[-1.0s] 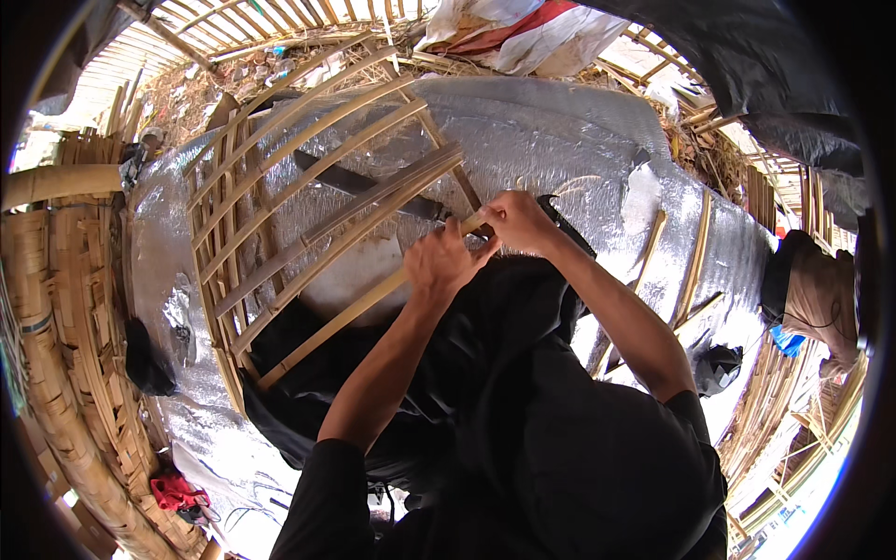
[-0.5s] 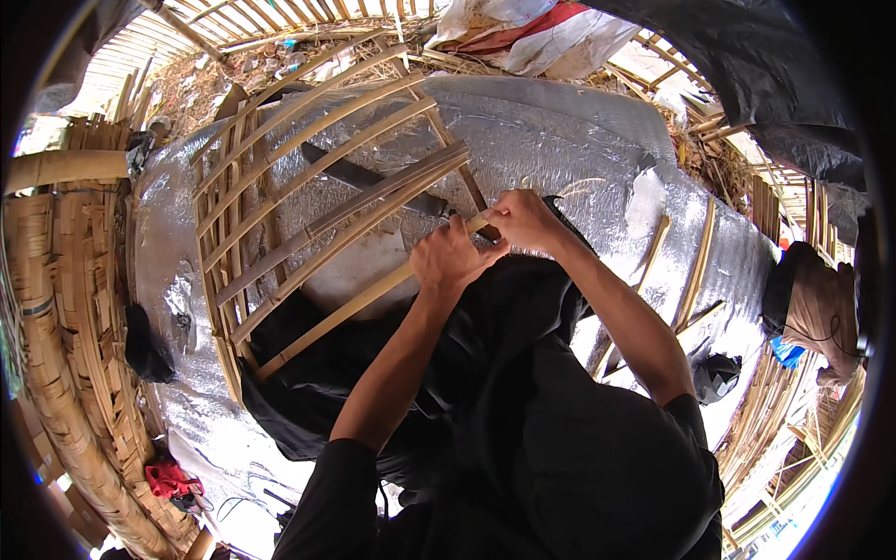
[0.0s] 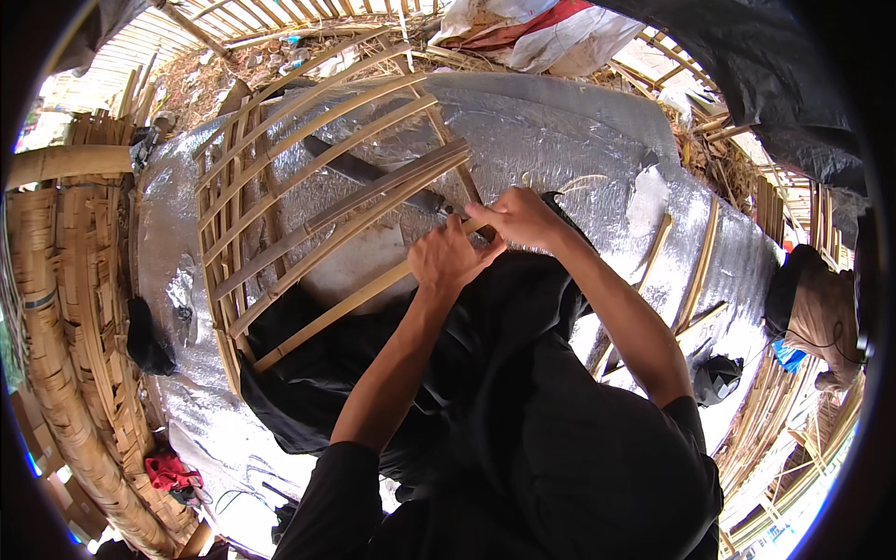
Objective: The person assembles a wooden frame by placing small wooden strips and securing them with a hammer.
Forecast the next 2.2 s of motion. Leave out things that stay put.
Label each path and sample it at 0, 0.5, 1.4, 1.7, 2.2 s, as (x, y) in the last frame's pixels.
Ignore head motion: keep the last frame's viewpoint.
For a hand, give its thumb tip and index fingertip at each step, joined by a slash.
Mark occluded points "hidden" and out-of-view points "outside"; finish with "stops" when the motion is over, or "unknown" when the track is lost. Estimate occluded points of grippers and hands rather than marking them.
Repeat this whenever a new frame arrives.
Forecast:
black claw hammer: (568, 221) (568, 221) (568, 221) (559, 217) (540, 224)
right hand: (477, 214)/(497, 231) (477, 214)/(489, 233) (471, 213)/(479, 233) (538, 210)/(555, 192) (547, 221)/(544, 243)

